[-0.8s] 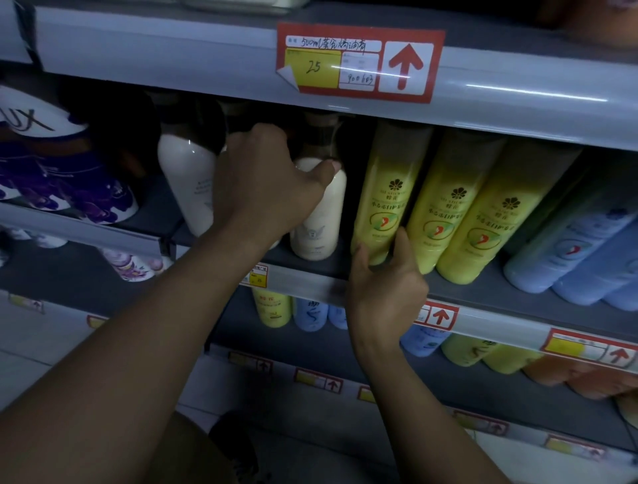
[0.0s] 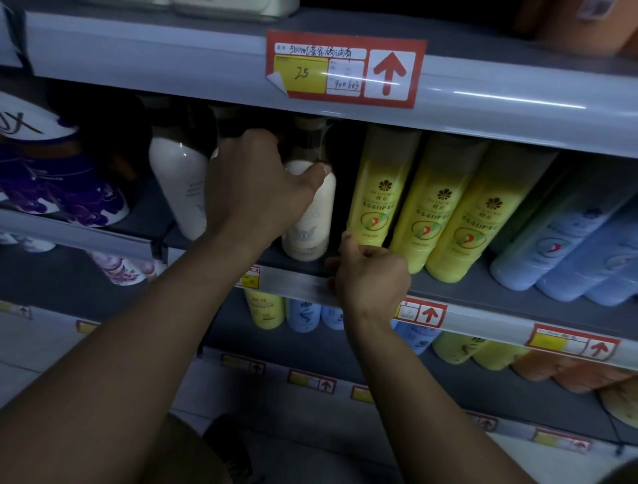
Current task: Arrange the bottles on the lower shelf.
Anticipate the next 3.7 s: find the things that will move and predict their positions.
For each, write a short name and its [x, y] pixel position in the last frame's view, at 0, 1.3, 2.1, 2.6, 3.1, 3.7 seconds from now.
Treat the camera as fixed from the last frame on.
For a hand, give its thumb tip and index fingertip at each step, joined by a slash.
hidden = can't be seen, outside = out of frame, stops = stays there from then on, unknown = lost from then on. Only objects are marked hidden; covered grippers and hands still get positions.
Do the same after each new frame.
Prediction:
white pump bottle: [182, 184] [171, 187] [168, 189] [179, 188] [185, 187] [185, 188]
white pump bottle: hidden [215, 193] [219, 195] [225, 194] [222, 193] [245, 191]
left hand: [328, 163]/[280, 179] [166, 147]/[141, 141] [188, 152]/[162, 142] [183, 152]/[167, 133] [190, 156]/[164, 141] [293, 263]/[293, 265]
right hand: [351, 229]/[334, 261] [239, 192]/[246, 155] [215, 169]/[248, 172] [214, 167]/[247, 167] [229, 189]/[249, 153] [364, 294]/[383, 289]

